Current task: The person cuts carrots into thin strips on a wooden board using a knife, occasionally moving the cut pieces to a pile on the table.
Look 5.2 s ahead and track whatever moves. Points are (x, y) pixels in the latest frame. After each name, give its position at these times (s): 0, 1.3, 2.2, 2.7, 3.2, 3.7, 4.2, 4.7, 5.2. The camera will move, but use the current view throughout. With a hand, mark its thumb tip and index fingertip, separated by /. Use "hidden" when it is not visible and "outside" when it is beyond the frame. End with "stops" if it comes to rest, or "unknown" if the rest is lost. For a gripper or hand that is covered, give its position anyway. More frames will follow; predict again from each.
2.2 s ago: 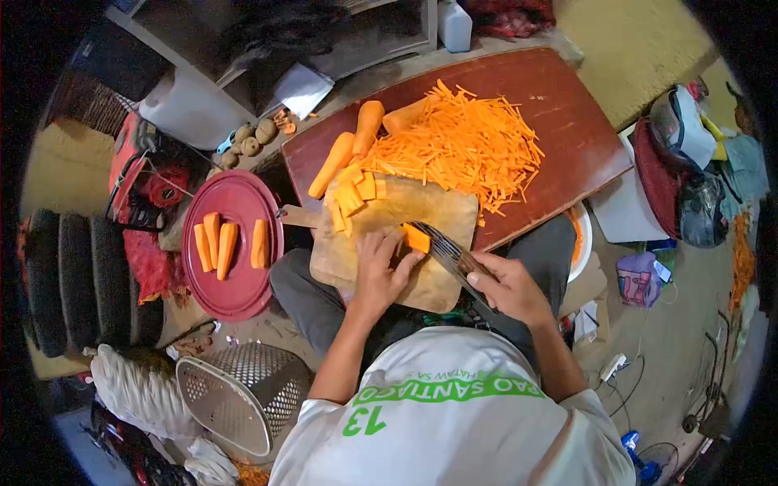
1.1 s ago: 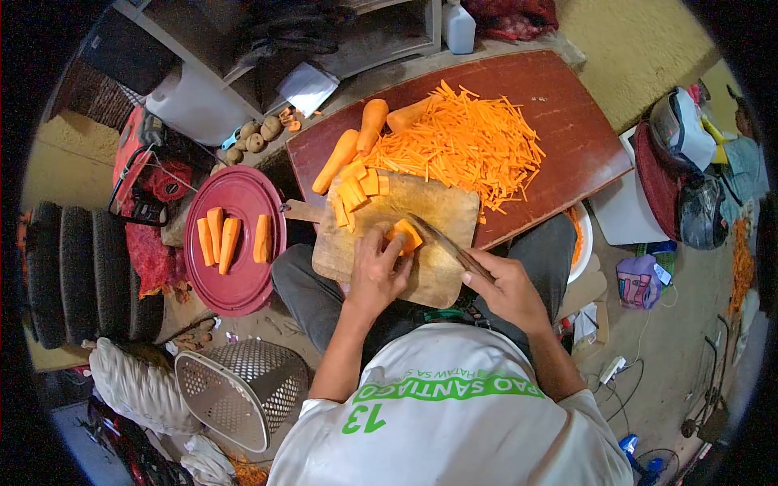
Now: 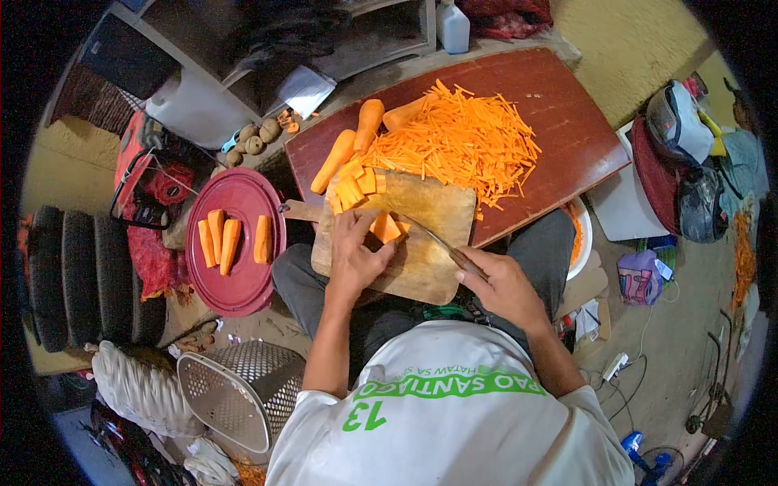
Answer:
knife with patterned blade and wooden handle: (445, 247) (438, 254) (427, 250) (415, 244) (406, 242) (409, 246) (415, 249) (419, 252) (418, 255)
flat carrot slab: (387, 228) (415, 247) hidden hidden hidden hidden hidden hidden hidden
left hand: (392, 244)/(377, 216) (423, 254)/(412, 239) (421, 258)/(416, 243) (415, 264)/(417, 244) (412, 272)/(415, 253) (411, 269)/(413, 251) (411, 267)/(413, 248) (405, 269)/(405, 248) (407, 272)/(405, 249)
right hand: (462, 276)/(458, 255) (457, 286)/(456, 258) (447, 283)/(444, 257) (433, 273)/(432, 247) (428, 273)/(428, 251) (431, 275)/(431, 258) (435, 280)/(433, 256) (441, 282)/(440, 265) (440, 286)/(438, 265)

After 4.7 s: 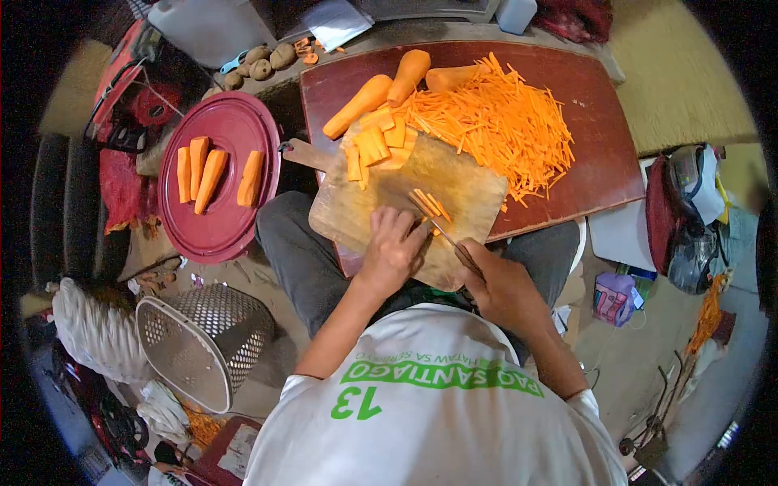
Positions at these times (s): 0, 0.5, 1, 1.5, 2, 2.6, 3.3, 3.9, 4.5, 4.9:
knife with patterned blade and wooden handle: (445, 236) (442, 238) (441, 235) (438, 234) (432, 227) (427, 224) (438, 256) (489, 158) (523, 200) (520, 179)
flat carrot slab: hidden hidden hidden hidden hidden (409, 211) (423, 227) hidden hidden hidden
left hand: (419, 247)/(427, 226) (419, 251)/(427, 227) (418, 252)/(424, 225) (416, 252)/(423, 225) (416, 250)/(422, 227) (415, 238)/(417, 227) (380, 218)/(383, 207) (403, 224)/(402, 219) (498, 182)/(498, 138) (497, 126)/(495, 102)
right hand: (463, 275)/(464, 254) (461, 278)/(462, 254) (459, 271)/(460, 250) (456, 271)/(456, 247) (448, 255)/(448, 237) (442, 254)/(444, 232) (460, 291)/(460, 274) (512, 198)/(514, 172) (524, 232)/(514, 202) (531, 219)/(525, 189)

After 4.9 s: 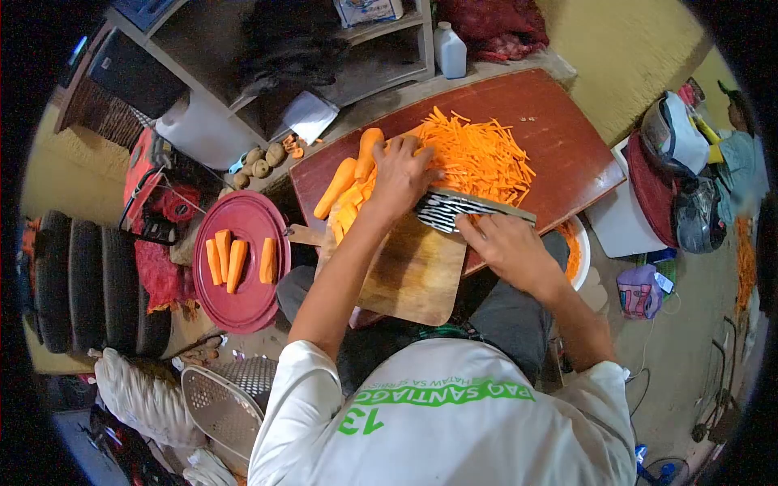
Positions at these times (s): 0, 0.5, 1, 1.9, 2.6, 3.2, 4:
knife with patterned blade and wooden handle: (458, 211) (430, 256) (422, 259) (426, 259) (425, 280) (403, 264) (409, 273)
flat carrot slab: hidden hidden (354, 194) (399, 259) (402, 263) (394, 255) (394, 259)
left hand: (438, 173)/(430, 154) (349, 214)/(338, 197) (358, 204)/(348, 188) (406, 278)/(397, 262) (405, 293)/(408, 267) (404, 285)/(406, 265) (402, 290)/(401, 269)
right hand: (480, 242)/(465, 218) (456, 290)/(453, 264) (448, 289)/(449, 274) (448, 284)/(448, 270) (448, 314)/(448, 296) (419, 285)/(422, 275) (423, 296)/(429, 286)

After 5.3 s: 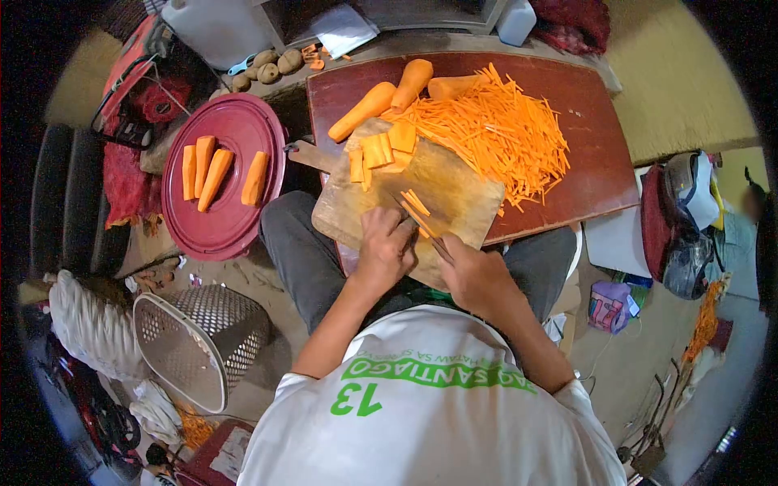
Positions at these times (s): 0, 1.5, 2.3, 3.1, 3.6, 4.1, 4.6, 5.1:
knife with patterned blade and wooden handle: (428, 233) (433, 228) (442, 235) (414, 245) (477, 161) (508, 137) (528, 141) (519, 154)
flat carrot slab: (417, 219) (420, 237) (435, 215) (435, 215) (444, 141) hidden hidden hidden
left hand: (407, 243)/(414, 226) (407, 237)/(410, 229) (402, 228)/(398, 221) (392, 187)/(384, 167) (388, 225)/(381, 219) (398, 229)/(391, 222) stops
right hand: (442, 263)/(447, 250) (449, 252)/(455, 249) (457, 259)/(457, 233) (441, 285)/(442, 260) (501, 190)/(497, 170) (527, 166)/(528, 155) (544, 162)/(544, 150) (535, 184)/(535, 170)

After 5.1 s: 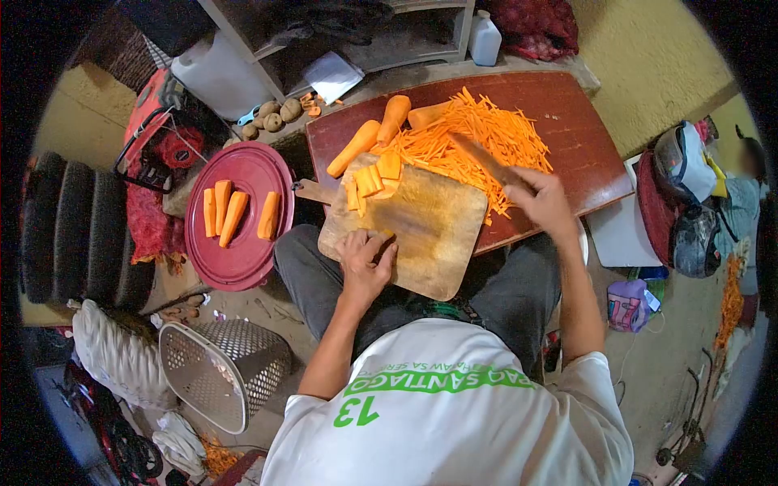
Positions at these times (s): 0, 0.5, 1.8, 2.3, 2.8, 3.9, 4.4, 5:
knife with patterned blade and wooden handle: (489, 163) (435, 221) (433, 227) (433, 227) (433, 227) (436, 223) (434, 221) (431, 244)
flat carrot slab: hidden hidden (362, 182) (362, 182) (362, 182) (358, 186) (362, 182) (410, 239)
left hand: (392, 247)/(387, 238) (394, 248)/(391, 237) (393, 249)/(391, 239) (393, 250)/(390, 239) (392, 250)/(390, 238) (364, 209)/(354, 180) (373, 198)/(359, 174) (423, 253)/(413, 238)
right hand: (507, 186)/(506, 174) (454, 258)/(453, 233) (439, 374)/(400, 364) (436, 363)/(391, 357) (438, 352)/(390, 346) (482, 270)/(463, 236) (465, 252)/(452, 236) (451, 271)/(447, 244)

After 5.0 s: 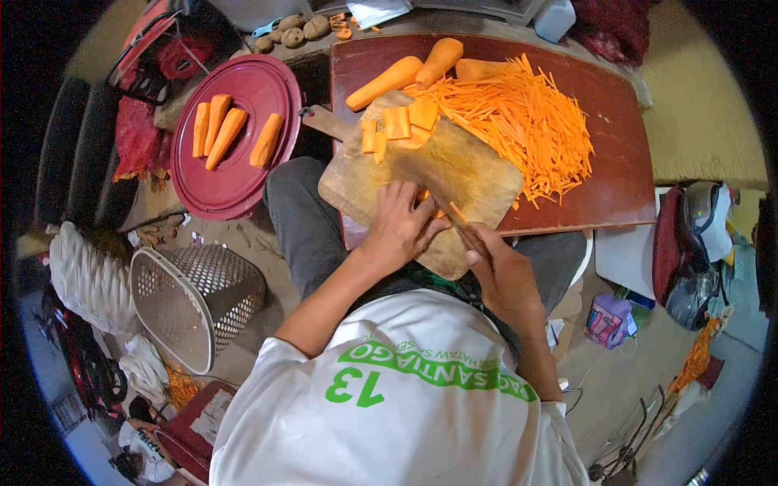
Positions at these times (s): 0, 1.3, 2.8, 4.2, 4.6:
knife with patterned blade and wooden handle: (455, 219) (439, 212) (426, 203) (439, 214) (435, 211)
left hand: (441, 224)/(434, 204) (424, 225)/(438, 207) (420, 235)/(430, 211) (419, 234)/(425, 212) (419, 234)/(420, 218)
right hand: (471, 256)/(472, 224) (456, 256)/(458, 221) (440, 245)/(440, 211) (454, 256)/(456, 221) (452, 248)/(452, 218)

